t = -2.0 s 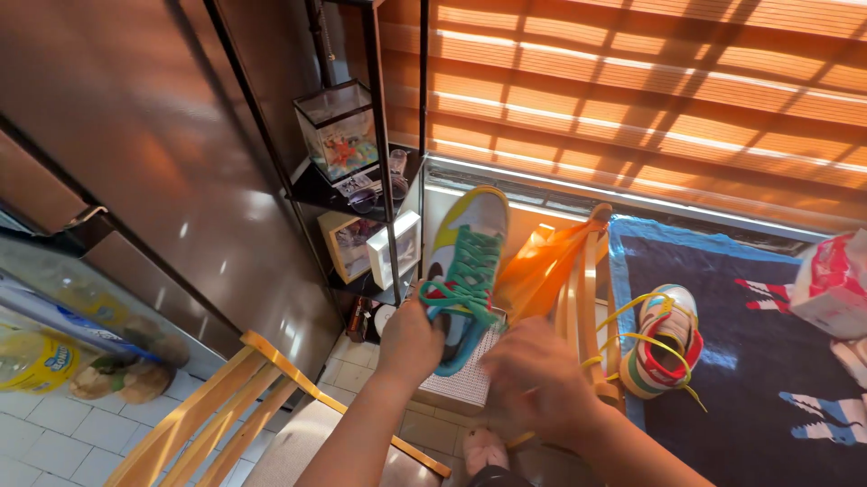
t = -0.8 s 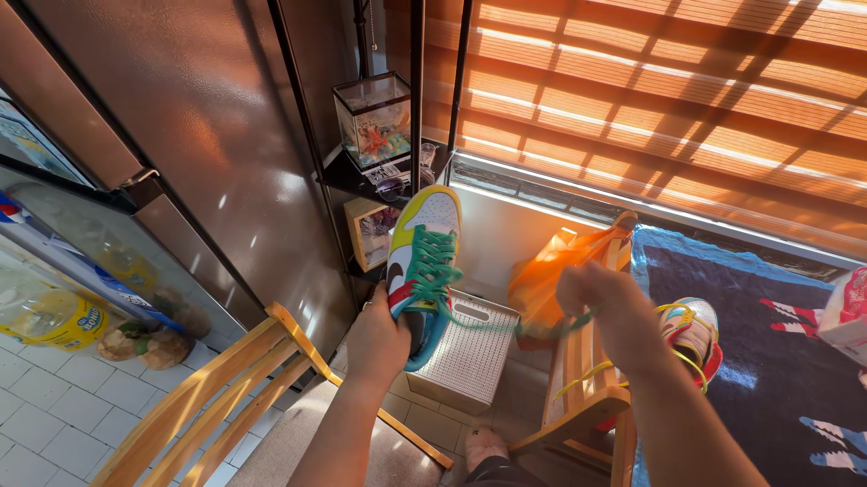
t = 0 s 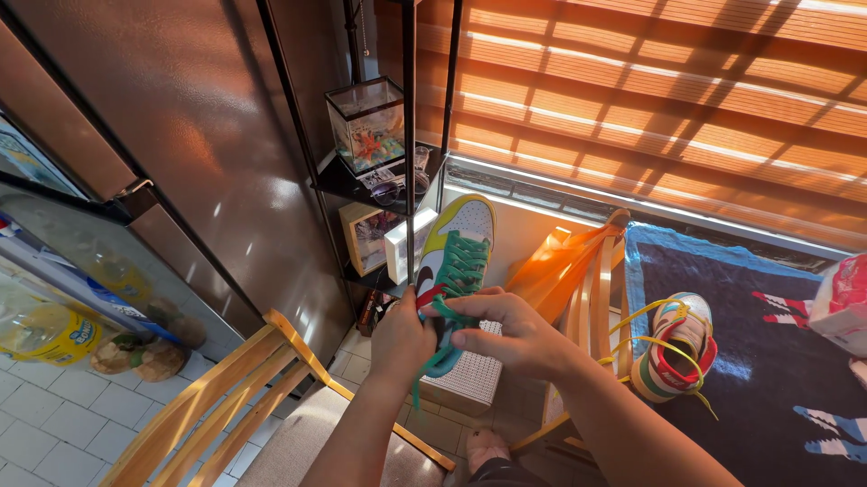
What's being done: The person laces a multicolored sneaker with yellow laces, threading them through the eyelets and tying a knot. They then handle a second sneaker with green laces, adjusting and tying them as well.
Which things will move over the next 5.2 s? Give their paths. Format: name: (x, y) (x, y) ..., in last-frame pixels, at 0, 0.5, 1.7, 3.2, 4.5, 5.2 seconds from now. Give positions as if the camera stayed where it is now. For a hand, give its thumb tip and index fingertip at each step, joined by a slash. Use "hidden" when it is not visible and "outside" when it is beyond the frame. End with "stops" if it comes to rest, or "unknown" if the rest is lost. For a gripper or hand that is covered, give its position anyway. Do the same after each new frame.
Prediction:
multicolored sneaker with green laces: (454, 280) (475, 299) (478, 304) (431, 259) (399, 267) (405, 296)
left hand: (431, 315)/(411, 288) (450, 323)/(449, 311) (458, 326)/(448, 309) (395, 260)/(412, 260) (367, 267)/(382, 268) (380, 291)/(395, 290)
right hand: (457, 344)/(430, 313) (499, 306)/(458, 286) (492, 316)/(491, 305) (419, 255)/(418, 261) (419, 264)/(382, 246) (415, 312)/(391, 310)

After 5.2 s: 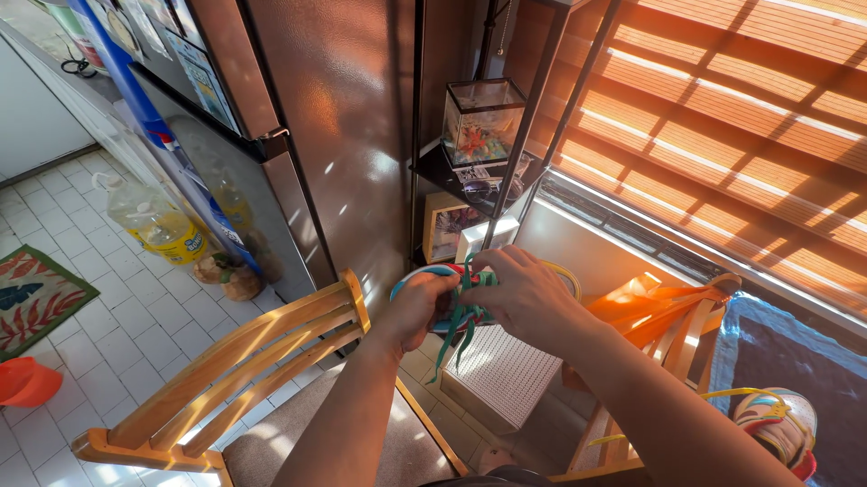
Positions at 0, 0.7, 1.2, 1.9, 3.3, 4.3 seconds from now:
multicolored sneaker with green laces: (474, 292) (502, 320) (494, 319) (521, 333) (514, 296) (531, 197)
left hand: (452, 278)/(466, 283) (476, 301)/(491, 299) (480, 313)/(495, 310) (483, 330)/(504, 313) (470, 325)/(467, 314) (453, 190)/(496, 196)
right hand: (484, 311)/(461, 301) (530, 258)/(532, 255) (509, 329)/(494, 320) (565, 263)/(572, 254) (481, 351)/(486, 334) (529, 225)/(525, 226)

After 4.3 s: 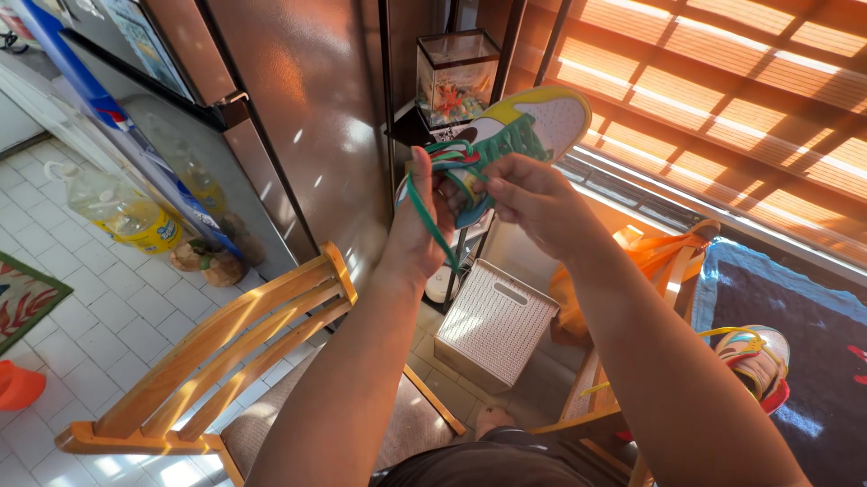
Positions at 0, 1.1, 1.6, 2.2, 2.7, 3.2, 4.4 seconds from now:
multicolored sneaker with green laces: (494, 152) (481, 215) (490, 221) (456, 215) (481, 231) (494, 233) (480, 230)
left hand: (412, 151)/(459, 155) (424, 204)/(444, 204) (441, 223)/(459, 221) (421, 238)/(421, 220) (455, 259)/(462, 245) (457, 255)/(465, 242) (446, 256)/(452, 235)
right hand: (494, 180)/(490, 182) (493, 272)/(494, 275) (474, 249)/(481, 248) (513, 313)/(515, 310) (471, 268)/(480, 266) (480, 294)/(478, 289) (464, 271)/(474, 269)

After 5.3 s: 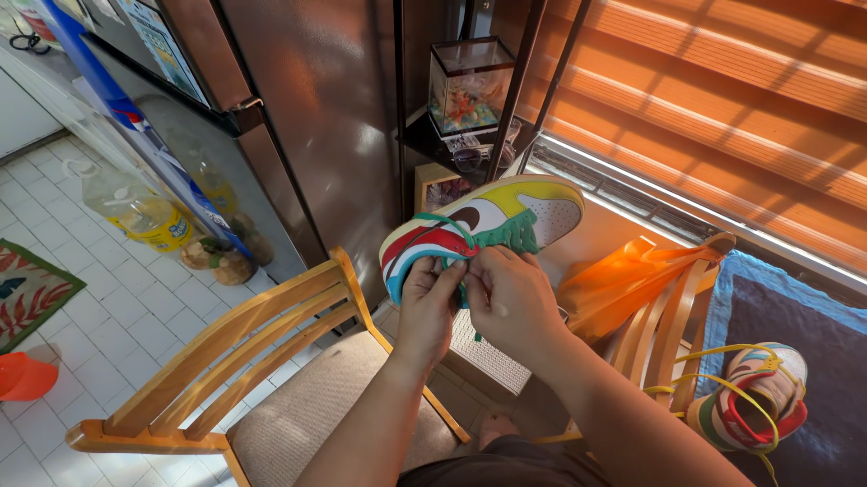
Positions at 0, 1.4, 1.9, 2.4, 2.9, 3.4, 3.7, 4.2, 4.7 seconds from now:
multicolored sneaker with green laces: (481, 230) (507, 263) (511, 279) (534, 298) (526, 289) (518, 289) (519, 287) (527, 296) (520, 286)
left hand: (458, 262)/(460, 241) (494, 271)/(501, 248) (499, 280)/(505, 264) (505, 289)/(517, 271) (502, 283)/(515, 268) (495, 283)/(506, 265) (500, 298)/(508, 270) (507, 307)/(517, 285) (500, 290)/(504, 269)
right hand: (471, 281)/(478, 278) (534, 226)/(531, 213) (519, 303)/(510, 287) (575, 246)/(582, 238) (545, 299)/(536, 285) (561, 289)/(546, 270) (521, 312)/(516, 300) (555, 257)/(560, 248) (555, 281)/(556, 265)

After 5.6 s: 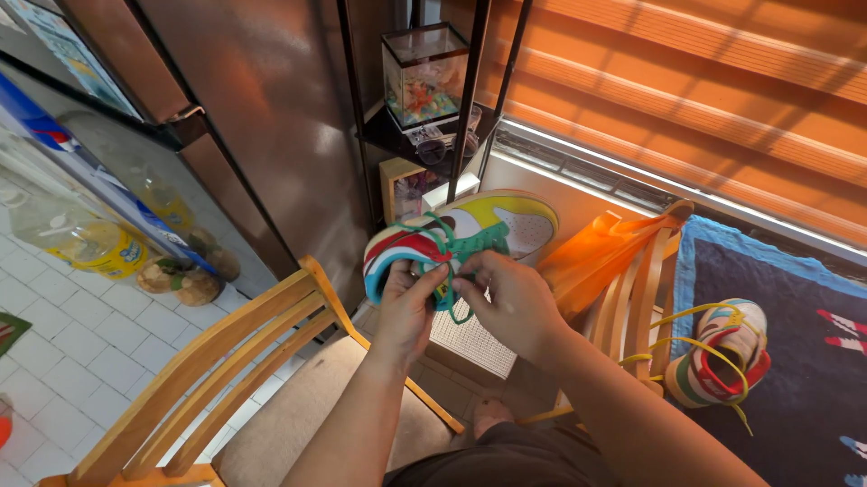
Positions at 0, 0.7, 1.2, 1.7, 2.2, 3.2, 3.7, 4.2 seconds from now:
multicolored sneaker with green laces: (461, 246) (432, 217) (472, 230) (448, 221) (467, 224) (369, 244) (442, 246) (582, 188)
left hand: (444, 269)/(436, 242) (408, 236)/(401, 214) (451, 257)/(442, 227) (426, 243)/(417, 220) (446, 250)/(438, 226) (351, 272)/(338, 250) (438, 259)/(426, 235) (576, 199)/(582, 169)
right hand: (460, 295)/(470, 278) (496, 340)/(492, 335) (459, 270)/(471, 262) (469, 312)/(470, 304) (457, 275)/(469, 261) (412, 278)/(398, 267) (475, 256)/(455, 249) (623, 167)/(627, 153)

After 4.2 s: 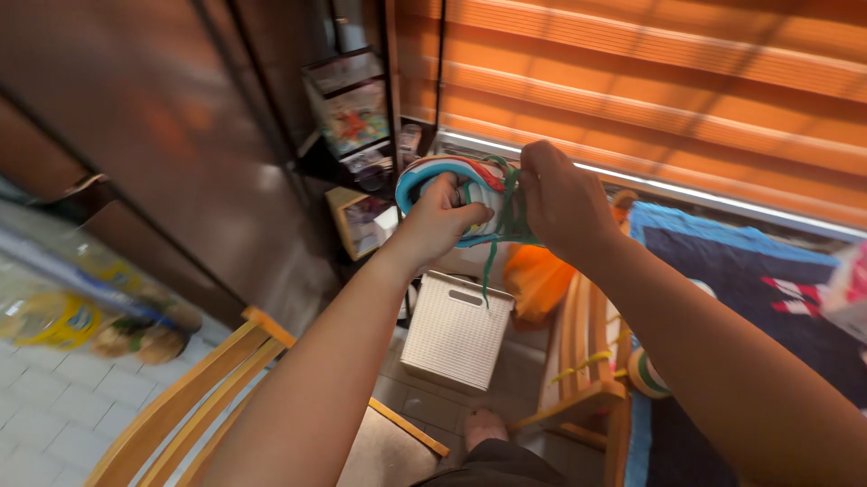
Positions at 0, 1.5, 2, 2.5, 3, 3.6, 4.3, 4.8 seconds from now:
multicolored sneaker with green laces: (490, 200) (601, 229) (590, 221) (606, 239) (604, 227) (605, 222) (753, 279) outside
left hand: (487, 212)/(488, 182) (577, 213)/(584, 202) (578, 212)/(587, 204) (586, 227)/(594, 221) (593, 214)/(598, 208) (599, 210)/(600, 207) (750, 267)/(762, 266) outside
right hand: (521, 176)/(522, 162) (657, 144)/(658, 143) (600, 228)/(594, 218) (693, 166)/(695, 158) (635, 210)/(626, 197) (615, 231)/(620, 214) (766, 303)/(779, 285) outside

